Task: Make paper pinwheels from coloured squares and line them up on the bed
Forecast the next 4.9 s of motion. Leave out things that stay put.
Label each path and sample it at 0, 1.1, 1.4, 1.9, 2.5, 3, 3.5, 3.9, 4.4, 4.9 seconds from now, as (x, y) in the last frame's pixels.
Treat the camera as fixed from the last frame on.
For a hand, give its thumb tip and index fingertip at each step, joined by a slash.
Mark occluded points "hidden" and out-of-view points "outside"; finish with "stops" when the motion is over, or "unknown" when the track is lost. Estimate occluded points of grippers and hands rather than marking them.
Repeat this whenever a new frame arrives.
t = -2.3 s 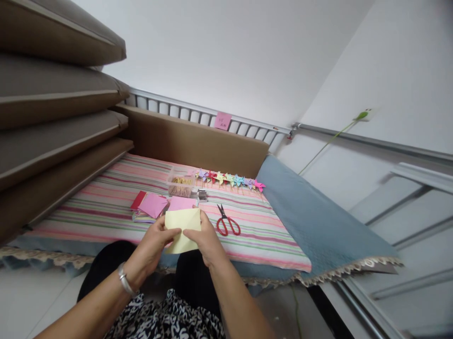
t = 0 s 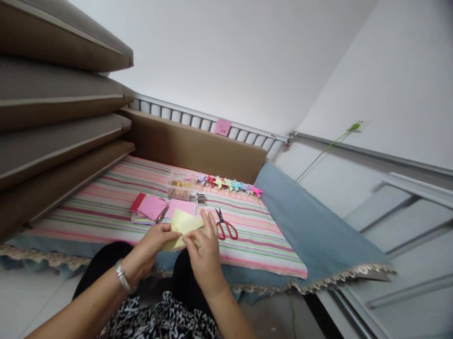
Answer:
yellow paper square: (183, 229) (179, 232) (184, 248) (188, 245) (182, 226) (174, 224) (176, 229) (180, 233) stops
left hand: (186, 234)/(184, 236) (183, 238)/(180, 238) (180, 248)/(181, 248) (184, 241)/(184, 235) (185, 223)/(184, 224) (176, 220)/(173, 222) (179, 225)/(177, 225) (185, 233)/(185, 230) stops
right hand: (188, 238)/(184, 241) (187, 239)/(187, 231) (187, 242)/(188, 215) (188, 242)/(188, 214) (183, 222)/(196, 205) (194, 233)/(195, 217) (189, 243)/(182, 245) (188, 237)/(183, 239) stops

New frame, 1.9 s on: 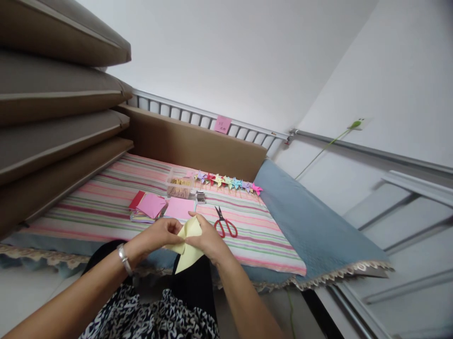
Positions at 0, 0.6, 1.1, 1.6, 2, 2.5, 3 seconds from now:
yellow paper square: (188, 243) (182, 225) (174, 222) (176, 228) (179, 232) stops
left hand: (184, 239)/(183, 234) (184, 221)/(184, 222) (175, 218)/(173, 221) (179, 223)/(177, 223) (185, 231)/(185, 228) stops
right hand: (187, 241)/(188, 213) (183, 220)/(195, 203) (194, 231)/(195, 215) (188, 242)/(181, 243) (188, 235)/(183, 237) stops

